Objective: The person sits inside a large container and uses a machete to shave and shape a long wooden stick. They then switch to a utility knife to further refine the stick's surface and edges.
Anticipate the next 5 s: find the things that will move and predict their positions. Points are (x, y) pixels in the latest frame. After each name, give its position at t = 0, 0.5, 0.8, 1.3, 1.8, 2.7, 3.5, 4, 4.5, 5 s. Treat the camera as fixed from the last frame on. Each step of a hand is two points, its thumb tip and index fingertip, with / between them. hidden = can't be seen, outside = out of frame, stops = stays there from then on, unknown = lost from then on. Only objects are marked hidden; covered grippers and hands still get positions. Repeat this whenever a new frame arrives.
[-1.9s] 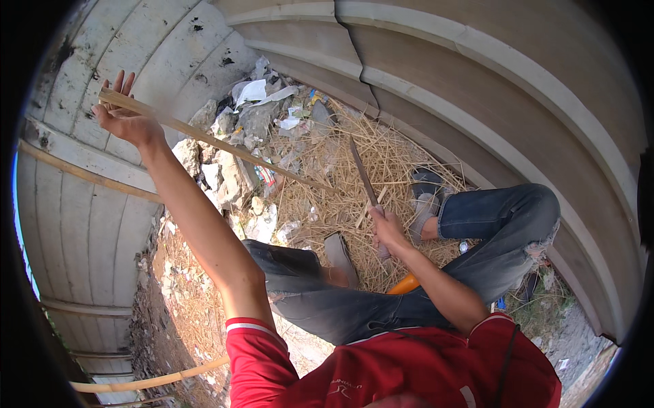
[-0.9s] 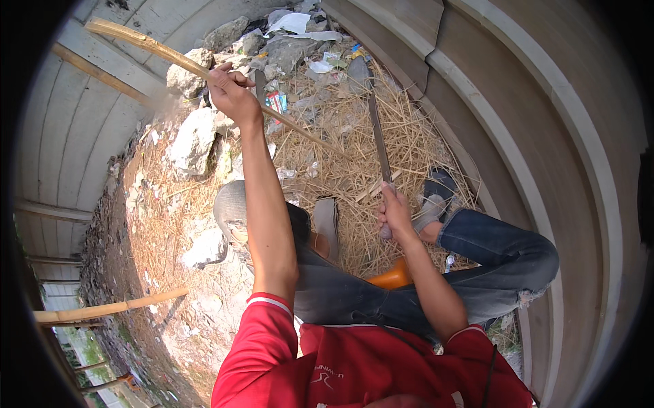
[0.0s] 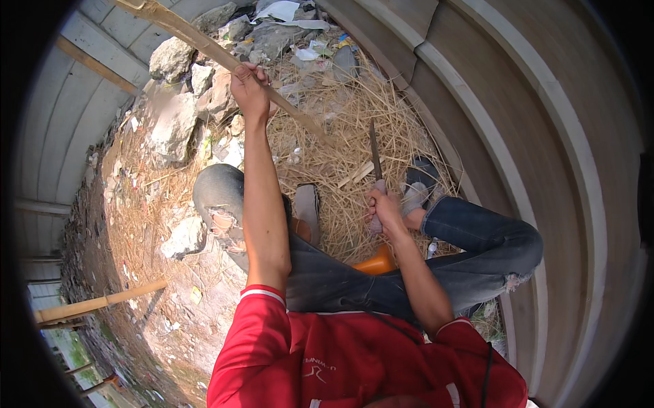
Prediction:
long bamboo strip: (233, 64) (215, 84) (217, 91) (316, 78) (369, 151) (357, 116) (294, 98) (317, 105) (349, 98) (335, 100)
machete: (377, 171) (564, 174) (464, 213) (450, 264) (450, 264) (450, 264) hidden hidden hidden hidden
blue utility knife: (460, 302) (460, 302) (460, 302) (460, 302) (450, 307) (496, 248) (333, 18) (327, 43) (342, 49) (347, 80)
left hand: (238, 66)/(254, 67) (178, 72)/(205, 70) (96, 158)/(123, 128) (170, 192)/(188, 180) (304, 239)/(327, 223) (340, 204)/(338, 188) (299, 107)/(310, 107) (312, 99)/(335, 112) (343, 100)/(349, 90) (380, 265)/(366, 260)
right hand: (372, 189)/(374, 194) (541, 226)/(554, 214) (479, 269)/(487, 257) (448, 293)/(450, 293) (440, 293)/(445, 294) (480, 236)/(482, 230) (298, 37)/(320, 33) (317, 60)/(329, 72) (345, 63)/(359, 75) (337, 84)/(349, 98)

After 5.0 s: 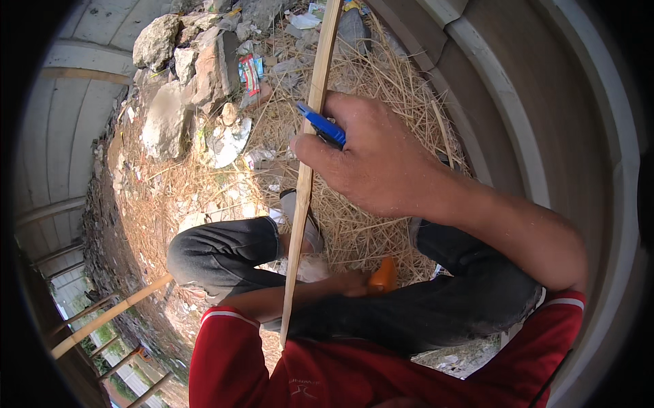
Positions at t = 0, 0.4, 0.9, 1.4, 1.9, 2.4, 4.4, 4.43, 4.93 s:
long bamboo strip: (307, 163) (328, 75) (367, 87) (367, 118) (350, 116) (318, 123) (372, 143) (370, 146) (347, 154)
blue utility knife: (325, 126) (330, 113) (383, 89) (409, 76) (386, 46) (326, 58) outside outside (416, 11)
left hand: (381, 283)/(370, 269) (398, 273)/(390, 267) (400, 257)/(395, 257) (359, 97)/(392, 125) (349, 84)/(381, 92) (330, 72)/(346, 50) (378, 156)/(383, 107) (377, 159)/(383, 111) (347, 173)/(350, 132)
right hand: (305, 139)/(333, 146) (317, 110)/(332, 113) (350, 93)/(367, 104) (343, 87)/(384, 100) (353, 44)/(393, 52) (309, 62)/(338, 63) outside/(455, 26) outside/(457, 26) (399, 10)/(428, 38)

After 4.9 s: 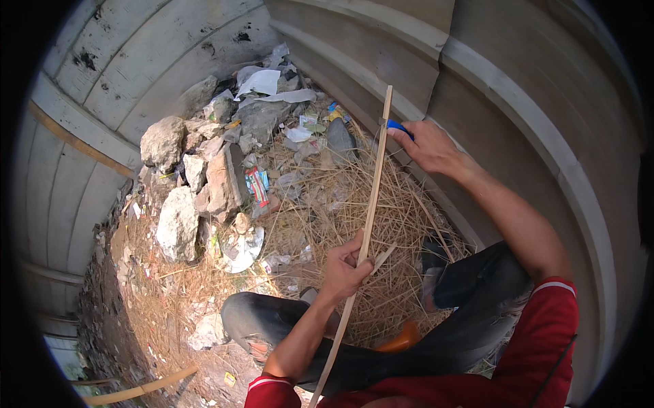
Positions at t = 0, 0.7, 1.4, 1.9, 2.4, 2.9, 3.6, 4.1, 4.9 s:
long bamboo strip: (365, 247) (345, 241) (357, 254) (349, 264) (344, 262) (364, 265) (364, 271) (374, 278) (350, 274)
blue utility knife: (399, 129) (384, 138) (401, 115) (395, 112) (382, 154) (426, 84) (447, 90) (471, 78) (441, 129)
left hand: (368, 260)/(364, 229) (352, 226)/(355, 209) (364, 239)/(369, 220) (353, 247)/(364, 228) (343, 236)/(351, 224) (373, 244)/(382, 239) (365, 259)/(373, 253) (379, 268)/(386, 263) (346, 247)/(368, 257)
right hand: (388, 133)/(409, 147) (375, 149)/(392, 153) (390, 120)/(415, 133) (383, 121)/(405, 119) (371, 167)/(393, 167) (417, 83)/(436, 105) (430, 96)/(451, 121) (451, 96)/(469, 122) (435, 135)/(455, 155)

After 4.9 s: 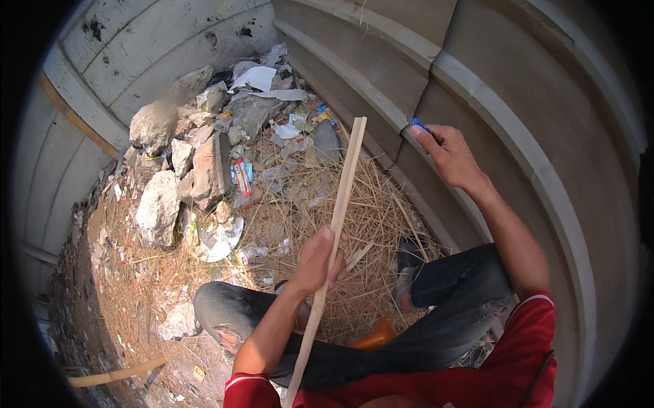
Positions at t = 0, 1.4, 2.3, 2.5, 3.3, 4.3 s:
long bamboo strip: (329, 257) (324, 251) (319, 250) (323, 257) (337, 260) (349, 269)
blue utility knife: (421, 126) (378, 165) (359, 204) (352, 184) (379, 134) (423, 110)
left hand: (327, 230)/(346, 242) (319, 216)/(333, 239) (318, 218)/(328, 238) (325, 225)/(336, 244) (335, 233)/(343, 252) (354, 245)/(351, 254)
right hand: (415, 130)/(432, 152) (367, 173)/(390, 180) (350, 216)/(373, 217) (345, 191)/(369, 197) (371, 138)/(393, 153) (411, 110)/(428, 131)

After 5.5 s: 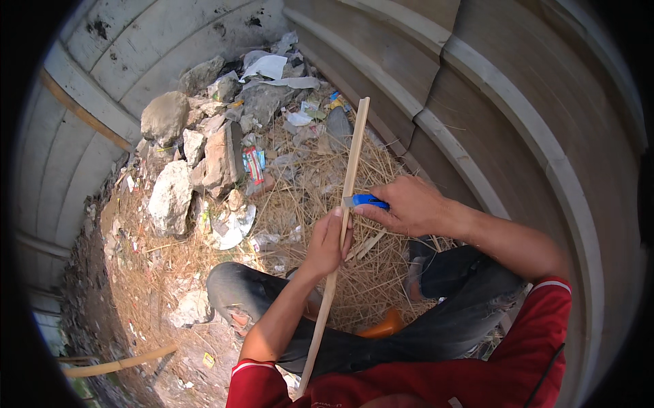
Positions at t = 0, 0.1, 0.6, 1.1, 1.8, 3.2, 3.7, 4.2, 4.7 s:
blue utility knife: (368, 202) (359, 213) (423, 109) (400, 135) (369, 183) (372, 192) (377, 184) (374, 244) (381, 151)
left hand: (335, 209)/(350, 229) (332, 210)/(347, 228) (339, 218)/(351, 239) (344, 214)/(358, 235) (350, 213)/(358, 230) (342, 210)/(355, 227) (354, 209)/(354, 222) (347, 204)/(348, 217) (356, 208)/(355, 221)
right hand: (363, 213)/(382, 210) (355, 225)/(373, 218) (418, 113)/(434, 135) (400, 134)/(405, 147) (368, 175)/(390, 186) (362, 182)/(385, 199) (366, 198)/(381, 193) (379, 260)/(389, 247) (372, 162)/(388, 163)

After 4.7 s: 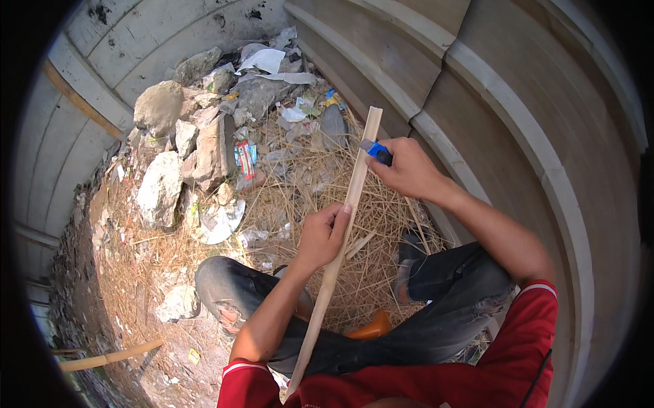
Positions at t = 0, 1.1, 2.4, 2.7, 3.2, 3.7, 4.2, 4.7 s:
blue utility knife: (377, 152) (366, 176) (350, 161) (348, 160) (345, 204) stops
left hand: (348, 209)/(346, 222) (332, 200)/(344, 228) (324, 194)/(346, 196) (323, 192)/(342, 180) (328, 195)/(350, 185) stops
right hand: (367, 163)/(383, 165) (352, 179)/(365, 183) (344, 190)/(359, 196) (348, 164)/(354, 177) (344, 202)/(360, 220) (342, 206)/(352, 216) (341, 208)/(354, 219) (341, 212)/(354, 219)

